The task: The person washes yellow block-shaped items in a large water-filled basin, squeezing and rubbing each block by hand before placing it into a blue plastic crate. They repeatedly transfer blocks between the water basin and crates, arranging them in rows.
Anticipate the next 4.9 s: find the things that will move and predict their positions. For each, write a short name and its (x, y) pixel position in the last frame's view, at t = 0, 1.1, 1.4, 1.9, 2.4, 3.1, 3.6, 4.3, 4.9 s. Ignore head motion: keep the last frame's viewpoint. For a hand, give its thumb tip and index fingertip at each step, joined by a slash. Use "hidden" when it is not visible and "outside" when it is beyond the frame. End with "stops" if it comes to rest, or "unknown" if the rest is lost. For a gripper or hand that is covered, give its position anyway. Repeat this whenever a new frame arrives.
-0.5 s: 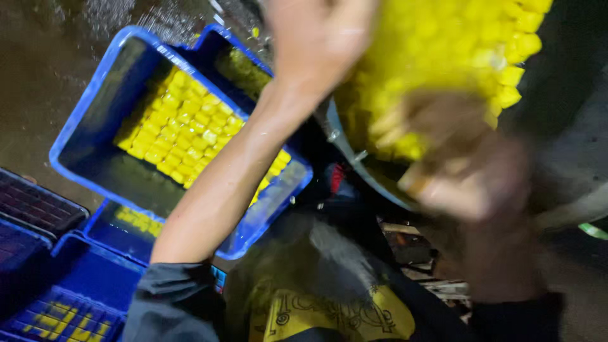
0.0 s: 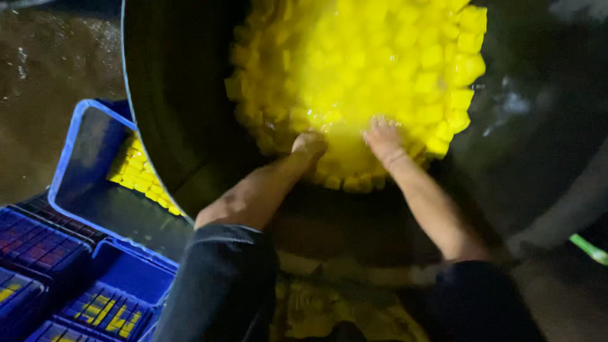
handful of yellow blocks: hidden (358, 51) (358, 55) (277, 84) (149, 130) (223, 201) (240, 185) hidden hidden
yellow block: hidden hidden hidden hidden (290, 140) (217, 198) hidden hidden hidden
left hand: (321, 150)/(324, 147) (334, 54)/(344, 39) (347, 33)/(357, 22) unknown
right hand: (373, 136)/(371, 132) (371, 54)/(369, 39) (361, 59)/(366, 44) (361, 75)/(367, 61) (299, 159)/(281, 136) (214, 223)/(216, 198) (228, 208)/(230, 186) (381, 119)/(381, 112) (385, 97)/(381, 85)

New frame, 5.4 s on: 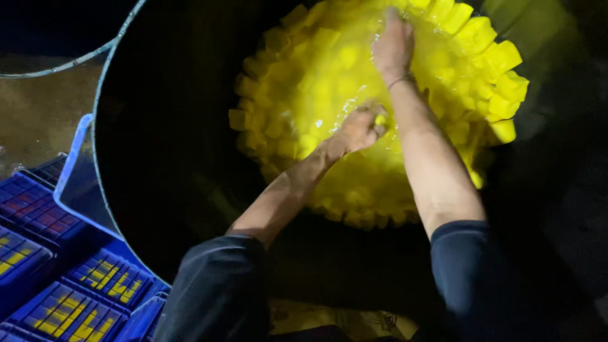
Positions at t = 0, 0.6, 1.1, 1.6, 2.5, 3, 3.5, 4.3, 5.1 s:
handful of yellow blocks: (380, 122) (380, 96) (358, 42) (140, 177) (205, 228) (237, 211) hidden hidden hidden
yellow block: hidden hidden hidden (308, 169) (201, 221) hidden hidden hidden hidden
handful of yellow blocks: hidden hidden hidden hidden hidden hidden hidden (383, 133) (375, 93)
left hand: (378, 124)/(385, 113) (373, 69)/(382, 59) (331, 16)/outside (81, 169)/(99, 152) (185, 242)/(201, 214) (239, 204)/(247, 200) unknown
right hand: (378, 21)/outside (389, 96)/(394, 84) (364, 121)/(378, 95) (313, 182)/(306, 167) (197, 235)/(208, 223) (212, 227)/(217, 210) (360, 232)/(368, 204) (367, 139)/(370, 127) (376, 101)/(379, 86)

